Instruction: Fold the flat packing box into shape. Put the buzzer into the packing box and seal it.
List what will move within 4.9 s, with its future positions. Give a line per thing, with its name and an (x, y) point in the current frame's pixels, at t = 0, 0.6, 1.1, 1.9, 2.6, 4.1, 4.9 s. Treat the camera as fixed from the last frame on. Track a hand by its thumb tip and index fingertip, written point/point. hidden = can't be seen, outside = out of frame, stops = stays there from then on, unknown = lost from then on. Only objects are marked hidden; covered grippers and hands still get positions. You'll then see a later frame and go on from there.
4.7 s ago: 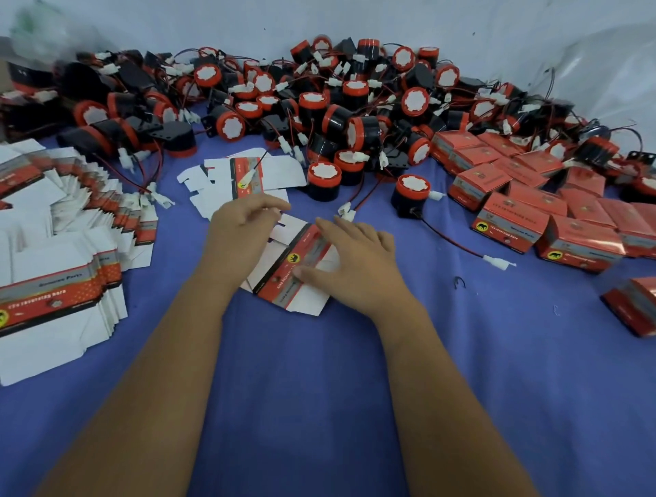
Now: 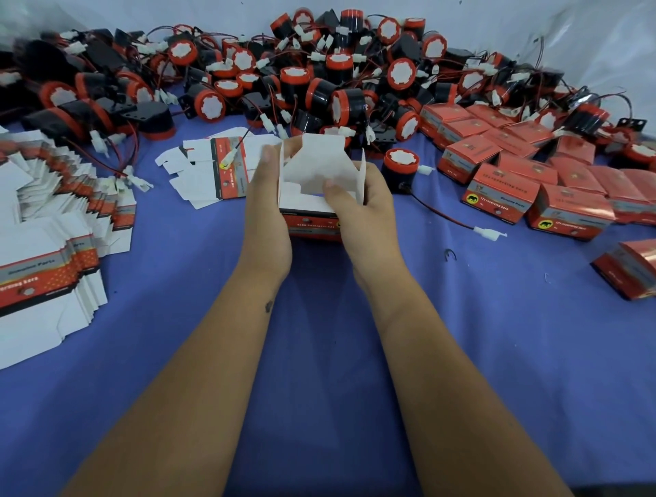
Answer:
red and white packing box: (320, 200) (319, 197) (324, 202) (333, 194) (308, 181) (312, 170) (321, 199)
red and black buzzer: (400, 169) (400, 169) (400, 169) (400, 169) (400, 169) (316, 191) (305, 202)
left hand: (272, 136)/(308, 127) (296, 176)/(303, 145) (308, 188)/(318, 166) (293, 156)/(320, 182) (297, 208)/(288, 162) (313, 224)/(305, 180) (317, 211)/(314, 177)
right hand: (327, 184)/(331, 170) (337, 181)/(330, 156) (342, 191)/(333, 162) (357, 188)/(352, 185) (373, 173)/(397, 138) (311, 208)/(314, 175) (393, 161)/(388, 160)

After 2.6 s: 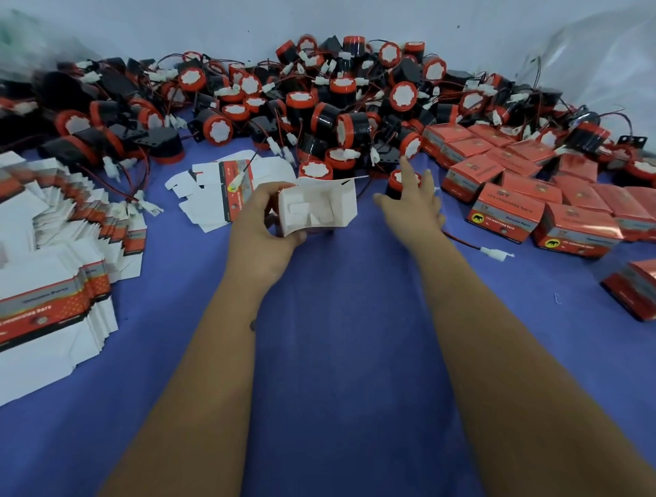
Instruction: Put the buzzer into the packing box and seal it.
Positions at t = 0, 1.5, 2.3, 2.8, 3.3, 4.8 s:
red and white packing box: (316, 205) (319, 194) (328, 222) (331, 222) (328, 215) (326, 227)
red and black buzzer: (400, 182) (324, 215) (313, 225) (315, 228) hidden (325, 229)
left hand: (305, 231)/(296, 188) (321, 246)/(312, 204) (325, 235)/(321, 201) (321, 219)/(313, 200) (323, 227)/(315, 209) (310, 223)/(323, 203)
right hand: (378, 194)/(401, 160) (318, 232)/(321, 200) (400, 186)/(395, 186) (379, 179)/(376, 171) (311, 208)/(300, 228) (343, 221)/(343, 198)

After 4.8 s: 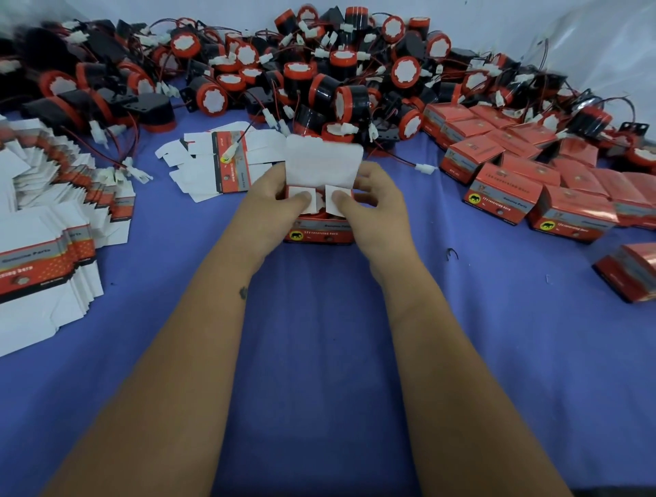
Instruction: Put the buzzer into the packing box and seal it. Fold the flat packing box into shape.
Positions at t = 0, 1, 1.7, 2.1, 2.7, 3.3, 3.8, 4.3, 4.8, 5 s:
red and white packing box: (321, 200) (323, 200) (322, 204) (322, 203) (324, 206) (320, 203) (328, 199) (325, 192) (443, 186) (458, 197)
left hand: (305, 195)/(319, 175) (308, 206)/(308, 169) (313, 191)/(318, 180) (321, 219)/(316, 171) (300, 194)/(308, 164) (293, 197)/(309, 185) (314, 206)/(321, 189) (308, 189)/(322, 181) (269, 184)/(285, 173) (276, 206)/(250, 174)
right hand: (338, 193)/(338, 169) (332, 222)/(336, 181) (334, 203)/(335, 180) (323, 205)/(325, 174) (342, 195)/(340, 176) (350, 202)/(349, 188) (351, 210)/(340, 192) (325, 213)/(343, 206) (438, 194)/(464, 191) (409, 191)/(425, 166)

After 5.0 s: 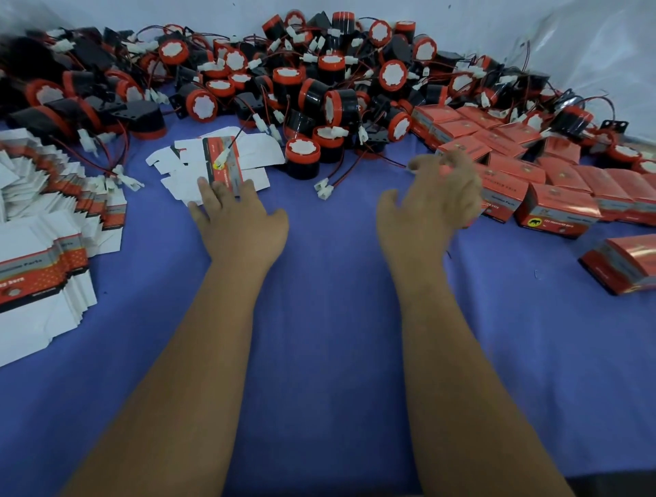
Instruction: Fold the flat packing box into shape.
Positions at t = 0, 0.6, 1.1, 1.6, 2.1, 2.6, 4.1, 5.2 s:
red and white packing box: (220, 164) (273, 204) (293, 189) (308, 195) (288, 192) (307, 187) (315, 192) (329, 200)
flat red and white packing box: hidden (182, 200) (188, 233) stops
left hand: (269, 210)/(243, 180) (247, 189)/(254, 182) (255, 180)/(276, 165) (305, 194)/(298, 132) (247, 165)/(274, 163) (272, 140)/(292, 134) (290, 160)/(305, 136) (305, 162)/(322, 161)
right hand: (400, 193)/(414, 167) (276, 244)/(291, 214) (338, 191)/(336, 197) (344, 170)/(335, 168) (358, 198)/(349, 145) (310, 178)/(322, 164) (330, 173)/(325, 170) (355, 177)/(338, 171)

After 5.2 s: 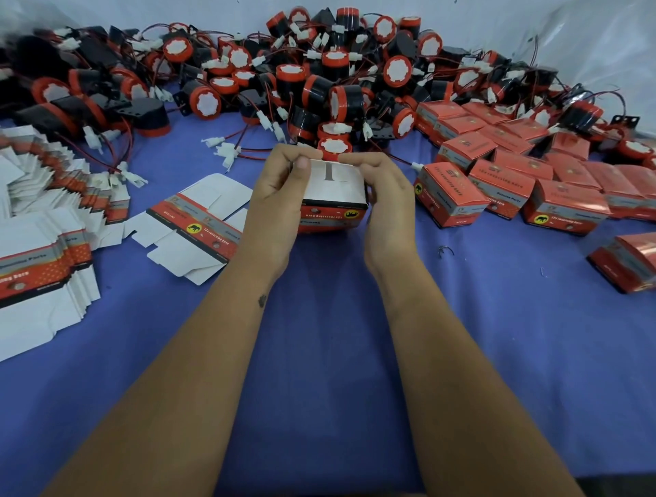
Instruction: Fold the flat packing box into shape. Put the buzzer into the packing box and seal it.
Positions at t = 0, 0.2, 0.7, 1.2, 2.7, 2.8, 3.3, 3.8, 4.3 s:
red and white packing box: (330, 195) (330, 199) (324, 195) (324, 187) (228, 133) (228, 131) (297, 161) (307, 165) (305, 188)
red and black buzzer: (334, 148) (334, 148) (334, 148) (334, 148) (306, 204) (310, 208) (346, 163) (310, 183) (289, 194)
left hand: (307, 157)/(324, 156) (315, 169)/(324, 167) (313, 185)/(311, 147) (290, 153)/(313, 141) (239, 141)/(230, 160) (249, 146)/(226, 165) (322, 192)/(279, 168) (321, 215)/(294, 174) (303, 215)/(294, 181)
right hand: (357, 172)/(340, 166) (351, 179)/(341, 169) (343, 187)/(344, 159) (346, 165)/(329, 179) (298, 224)/(297, 184) (296, 226)/(305, 187) (326, 172)/(359, 133) (294, 200)/(314, 173) (356, 162)/(357, 170)

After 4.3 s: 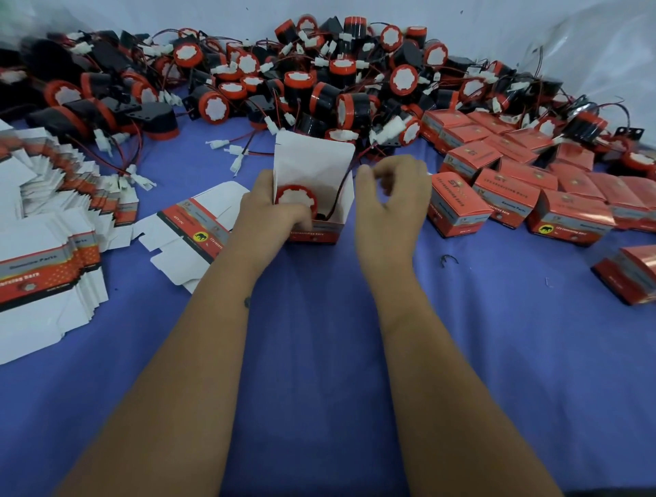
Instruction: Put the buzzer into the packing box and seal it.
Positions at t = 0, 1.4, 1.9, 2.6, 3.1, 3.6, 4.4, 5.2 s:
red and white packing box: (313, 195) (313, 198) (311, 201) (324, 216) (322, 208) (324, 206) (324, 210) (324, 213)
left hand: (310, 222)/(301, 187) (307, 194)/(306, 176) (272, 181)/(289, 202) (287, 180)/(305, 181) (298, 186)/(300, 175) (308, 214)/(309, 177) (308, 198)/(311, 183) (315, 222)/(314, 174)
right hand: (363, 170)/(365, 177) (326, 204)/(318, 180) (328, 201)/(341, 163) (367, 214)/(339, 195) (343, 198)/(334, 180) (334, 217)/(334, 181) (332, 209)/(330, 183) (340, 194)/(339, 177)

